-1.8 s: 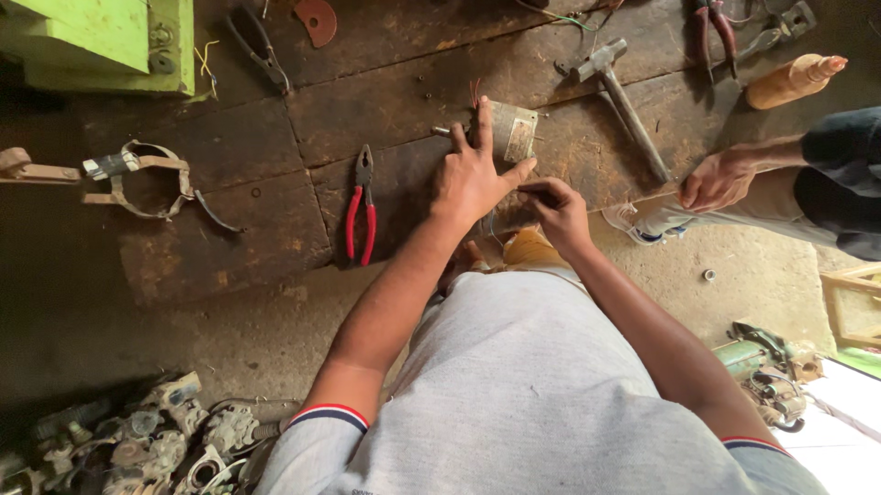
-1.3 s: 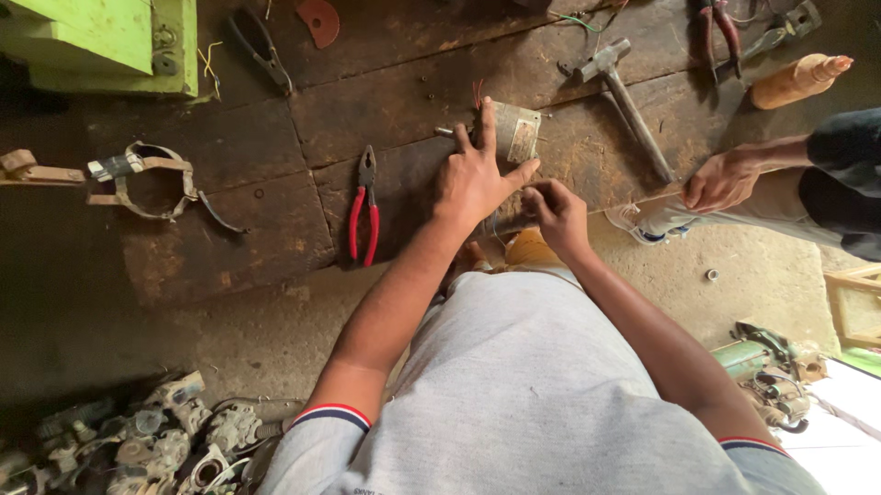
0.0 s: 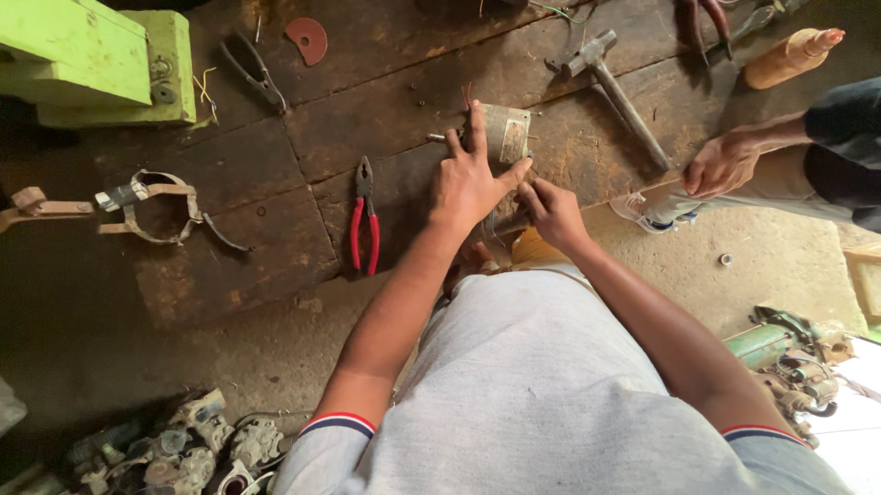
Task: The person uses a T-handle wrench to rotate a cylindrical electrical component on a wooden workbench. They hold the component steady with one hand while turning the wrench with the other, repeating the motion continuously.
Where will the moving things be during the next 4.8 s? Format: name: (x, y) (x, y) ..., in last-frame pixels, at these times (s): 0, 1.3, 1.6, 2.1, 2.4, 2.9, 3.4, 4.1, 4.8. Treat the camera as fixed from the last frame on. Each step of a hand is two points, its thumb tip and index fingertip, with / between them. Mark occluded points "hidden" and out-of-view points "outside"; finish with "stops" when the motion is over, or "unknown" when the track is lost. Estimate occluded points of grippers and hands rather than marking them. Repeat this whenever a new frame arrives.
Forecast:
left hand: (529, 166)/(469, 98) (530, 164)/(469, 97) (538, 162)/(475, 94) (533, 157)/(471, 89) (535, 162)/(475, 92) (403, 96)/(398, 83) (482, 111)/(482, 111) (517, 158)/(448, 102) (520, 161)/(458, 104)
right hand: (522, 188)/(524, 201) (531, 177)/(537, 152) (531, 174)/(535, 161) (529, 169)/(532, 156) (531, 171)/(544, 153) (549, 194)/(552, 188) (543, 170)/(546, 152) (538, 138)/(539, 127) (536, 129)/(540, 137)

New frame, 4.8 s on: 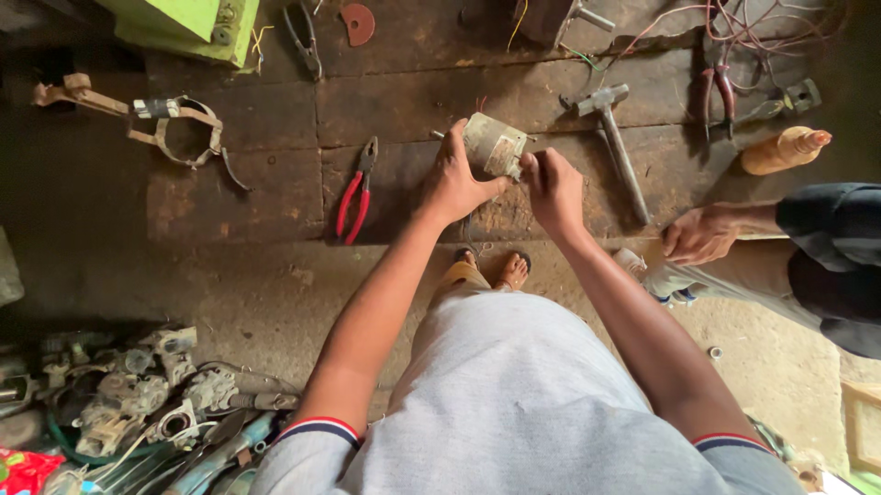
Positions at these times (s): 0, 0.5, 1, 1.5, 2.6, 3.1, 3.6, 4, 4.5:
right hand: (528, 157)/(531, 166) (526, 161)/(525, 150) (545, 165)/(543, 159) (480, 74)/(472, 64) (534, 164)/(531, 153) (525, 159)/(524, 156) (523, 162)/(525, 157) (525, 155)/(528, 162) (524, 166)/(526, 157)

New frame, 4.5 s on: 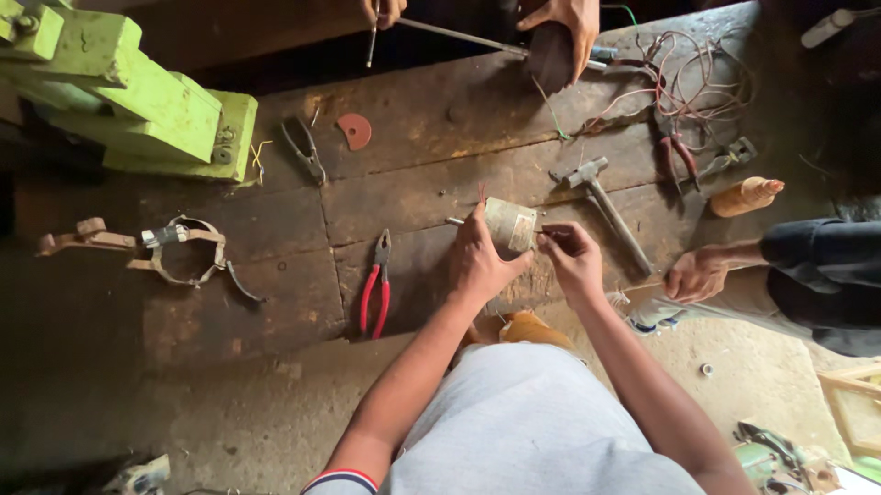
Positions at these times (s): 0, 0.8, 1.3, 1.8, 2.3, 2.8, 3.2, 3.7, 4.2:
grey cylindrical motor with red wires: (508, 226) (511, 228) (509, 231) (510, 232) (511, 232) (511, 235) (512, 235) (516, 233) (532, 238)
left hand: (531, 254)/(478, 199) (534, 258)/(482, 201) (529, 259)/(484, 204) (532, 262)/(486, 208) (533, 262)/(489, 209) (534, 267)/(489, 211) (443, 186)/(436, 180) (485, 167)/(482, 168) (550, 205)/(549, 208)
right hand: (544, 237)/(544, 229) (546, 221)/(543, 247) (544, 225)/(545, 220) (545, 212)/(549, 207) (528, 242)/(562, 206) (525, 249)/(549, 214) (531, 246)/(533, 214) (541, 229)/(548, 206) (578, 221)/(575, 209)

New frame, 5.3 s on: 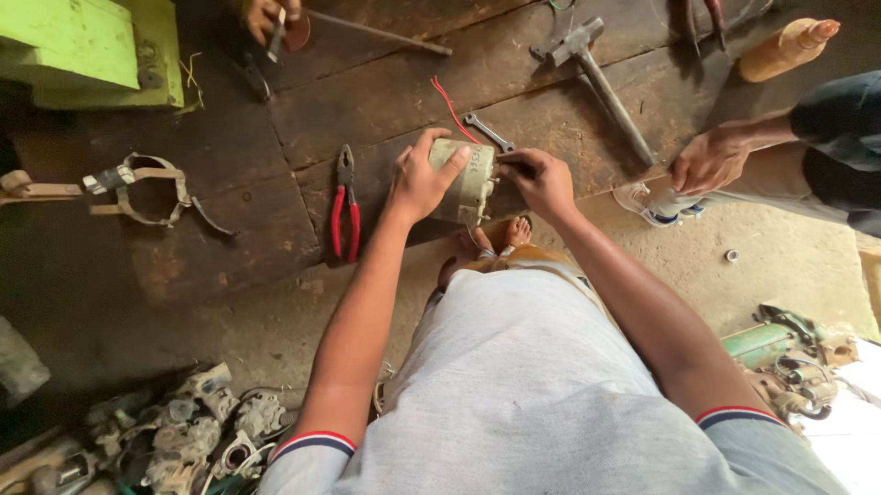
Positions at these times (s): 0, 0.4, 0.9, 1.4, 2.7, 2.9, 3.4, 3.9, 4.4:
right hand: (504, 169)/(504, 158) (507, 167)/(504, 155) (504, 169)/(503, 160) (506, 162)/(505, 154) (505, 162)/(509, 168) (504, 152)/(507, 176) (506, 151)/(507, 137) (503, 162)/(512, 141) (507, 149)/(506, 137)

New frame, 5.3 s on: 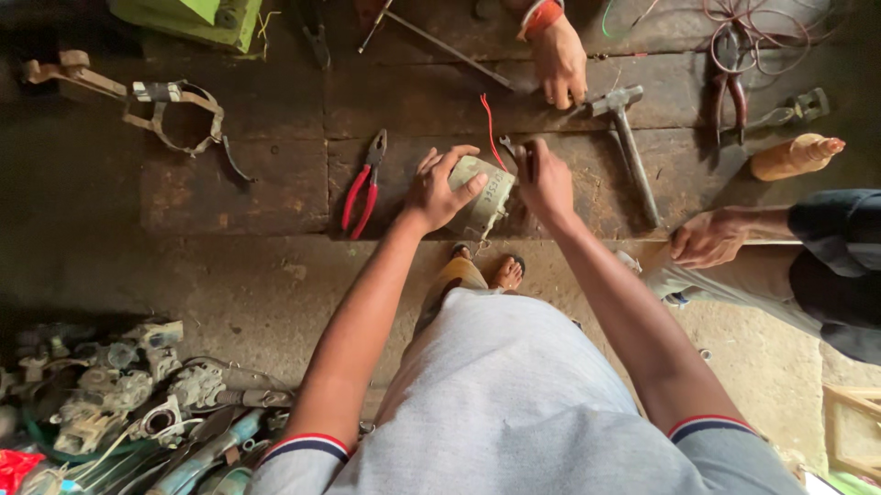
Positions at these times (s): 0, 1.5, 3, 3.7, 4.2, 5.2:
grey cylindrical motor with red wires: (478, 194) (508, 178) (487, 176) (485, 166) (474, 125) (478, 125)
metal T-handle wrench: (446, 48) (787, 123) (594, 260) (578, 247) (561, 206) (568, 202)
left hand: (483, 178)/(473, 149) (530, 210)/(503, 133) (508, 184)/(501, 114) (519, 196)/(501, 120) (524, 130)/(476, 90) (526, 134)/(473, 54)
right hand: (518, 150)/(526, 147) (643, 207)/(656, 187) (634, 333)/(636, 316) (632, 316)/(630, 292) (619, 278)/(624, 252) (638, 294)/(668, 266)

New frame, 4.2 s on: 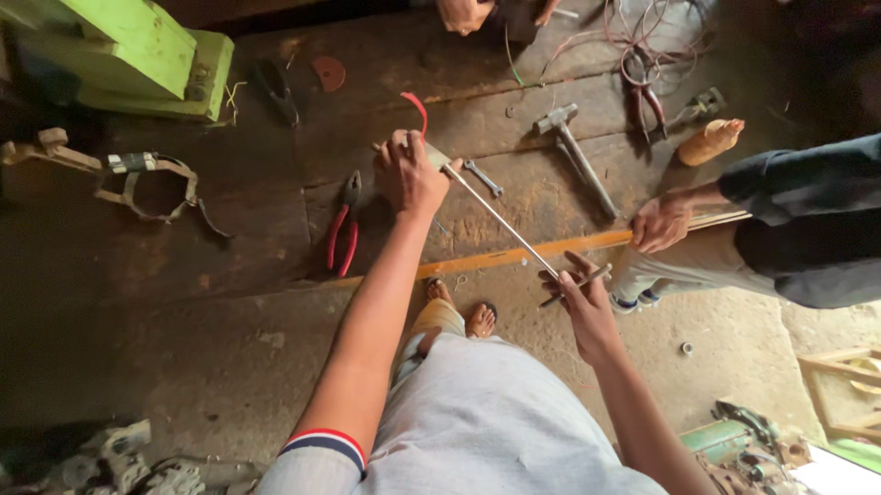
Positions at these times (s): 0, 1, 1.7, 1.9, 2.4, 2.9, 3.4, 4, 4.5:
left hand: (464, 164)/(418, 132) (466, 166)/(412, 100) (464, 171)/(421, 104) stops
right hand: (567, 278)/(567, 258) (587, 290)/(605, 261) (569, 277)/(544, 296) (583, 284)/(573, 286) (567, 284)/(555, 291) (558, 294)/(576, 273) (566, 287)/(576, 270) (569, 276)/(552, 292) (573, 271)/(555, 283)

